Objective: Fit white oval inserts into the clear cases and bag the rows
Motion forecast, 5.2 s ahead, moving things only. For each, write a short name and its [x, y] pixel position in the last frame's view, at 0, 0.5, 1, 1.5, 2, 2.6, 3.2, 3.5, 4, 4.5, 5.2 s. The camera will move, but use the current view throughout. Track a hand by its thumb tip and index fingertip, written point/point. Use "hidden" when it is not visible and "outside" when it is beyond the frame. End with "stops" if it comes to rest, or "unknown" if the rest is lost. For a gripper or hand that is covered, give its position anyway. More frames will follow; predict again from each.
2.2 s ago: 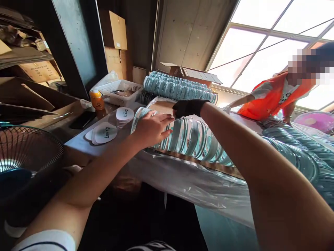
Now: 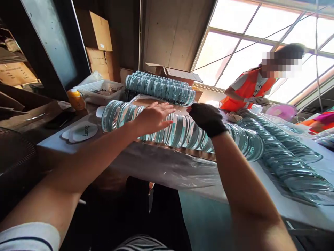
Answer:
left hand: [170, 123]/[174, 112] [176, 128]/[178, 116] [174, 125]/[172, 116] [172, 123]/[173, 114] [189, 132]/[191, 118] [187, 132]/[191, 120] [188, 133]/[191, 120] [189, 131]/[189, 120] [197, 133]/[199, 117] [204, 140]/[207, 124] [198, 137]/[199, 120]
right hand: [187, 112]/[187, 113] [180, 116]/[179, 118] [179, 117]/[179, 115] [173, 154]/[173, 151] [189, 117]/[189, 119] [188, 121]/[193, 120] [190, 119]/[191, 119] [194, 138]/[195, 140] [219, 123]/[216, 125] [204, 121]/[205, 122] [204, 153]/[202, 153]

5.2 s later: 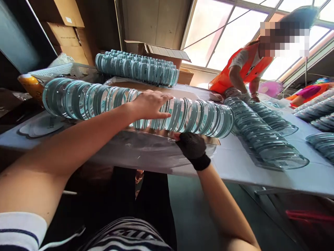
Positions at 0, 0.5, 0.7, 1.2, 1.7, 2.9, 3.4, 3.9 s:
left hand: [170, 114]/[172, 96] [185, 120]/[188, 100] [185, 119]/[187, 99] [182, 119]/[185, 99] [201, 120]/[201, 100] [200, 119]/[201, 99] [213, 125]/[217, 105] [213, 125]/[218, 106]
right hand: [179, 132]/[178, 133] [189, 99]/[187, 99] [190, 101]/[191, 100] [180, 139]/[180, 139] [203, 100]/[201, 102] [205, 132]/[202, 132] unknown

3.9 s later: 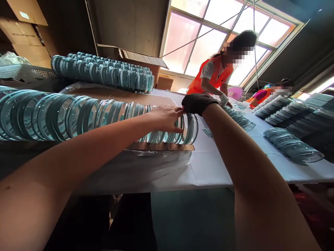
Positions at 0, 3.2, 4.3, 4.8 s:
left hand: [183, 132]/[187, 111] outside unknown

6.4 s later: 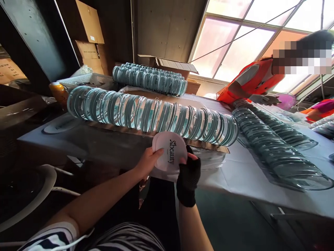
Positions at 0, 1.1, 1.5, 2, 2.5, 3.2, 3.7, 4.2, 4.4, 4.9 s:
stack of white oval inserts: [170, 152] [204, 109] [233, 102] [233, 100] [231, 102] [223, 104] [217, 97] [218, 97] [216, 98] [220, 94]
white oval insert: hidden [280, 167] [239, 144] [225, 133] hidden hidden hidden hidden hidden hidden
white oval insert: hidden hidden hidden hidden hidden [230, 107] [226, 145] hidden hidden hidden
left hand: [166, 148]/[165, 152] [201, 111]/[199, 108] [230, 97]/[230, 94] [228, 98]/[230, 95] [227, 97]/[225, 94] [221, 106]/[223, 105] [213, 92]/[215, 92] [214, 94]/[215, 93] [213, 94]/[215, 93] [215, 92]/[215, 91]
right hand: [181, 157]/[183, 156] [273, 174]/[272, 177] [247, 144]/[246, 146] [237, 131]/[235, 134] [224, 137]/[219, 139] [239, 124]/[243, 113] [234, 149]/[235, 143] [218, 129]/[216, 131] [214, 130]/[211, 133] [237, 114]/[244, 106]

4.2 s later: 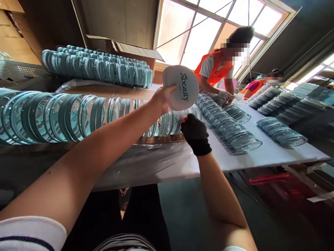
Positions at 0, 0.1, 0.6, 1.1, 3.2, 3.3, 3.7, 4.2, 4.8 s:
stack of white oval inserts: [181, 88] [179, 89] [180, 85] [159, 82] [147, 74] [146, 71] [148, 78] stops
white oval insert: hidden hidden hidden hidden [203, 100] [184, 123] [156, 133] [151, 125] hidden
left hand: [176, 85]/[177, 84] [176, 85]/[177, 84] [176, 83]/[176, 82] [156, 82]/[157, 80] [139, 66]/[141, 65] [140, 65]/[141, 65] [141, 72]/[143, 73] [139, 72]/[141, 73] [139, 73]/[141, 72]
right hand: [185, 121]/[184, 123] [181, 123]/[180, 126] [198, 105]/[204, 95] [206, 120]/[216, 109] [204, 118]/[213, 108] [199, 133]/[210, 119] [164, 135]/[167, 117] [158, 125]/[161, 121] [150, 120]/[149, 123]

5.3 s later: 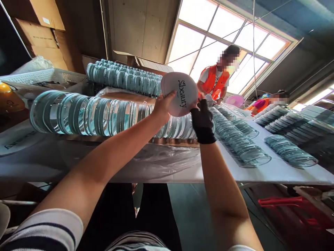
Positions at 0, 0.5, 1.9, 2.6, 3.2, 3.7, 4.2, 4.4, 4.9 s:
stack of white oval inserts: [179, 94] [160, 87] [163, 88] [157, 90] [144, 83] [137, 82] stops
white oval insert: hidden [193, 118] [156, 126] hidden hidden hidden hidden hidden hidden
white oval insert: hidden hidden hidden [164, 94] [146, 132] [143, 121] [137, 123] hidden hidden
left hand: [175, 90]/[175, 90] [156, 83]/[157, 81] [158, 84]/[158, 82] [155, 92]/[156, 90] [138, 79]/[140, 77] [128, 78]/[134, 79] [129, 78]/[132, 77] [130, 79]/[134, 78] [136, 82]/[134, 81]
right hand: [194, 108]/[200, 96] [203, 123]/[206, 117] [157, 132]/[154, 131] [165, 110]/[167, 99] [150, 132]/[151, 123] [145, 122]/[145, 126] [137, 127]/[134, 118] [135, 118]/[132, 118] [151, 102]/[155, 84]

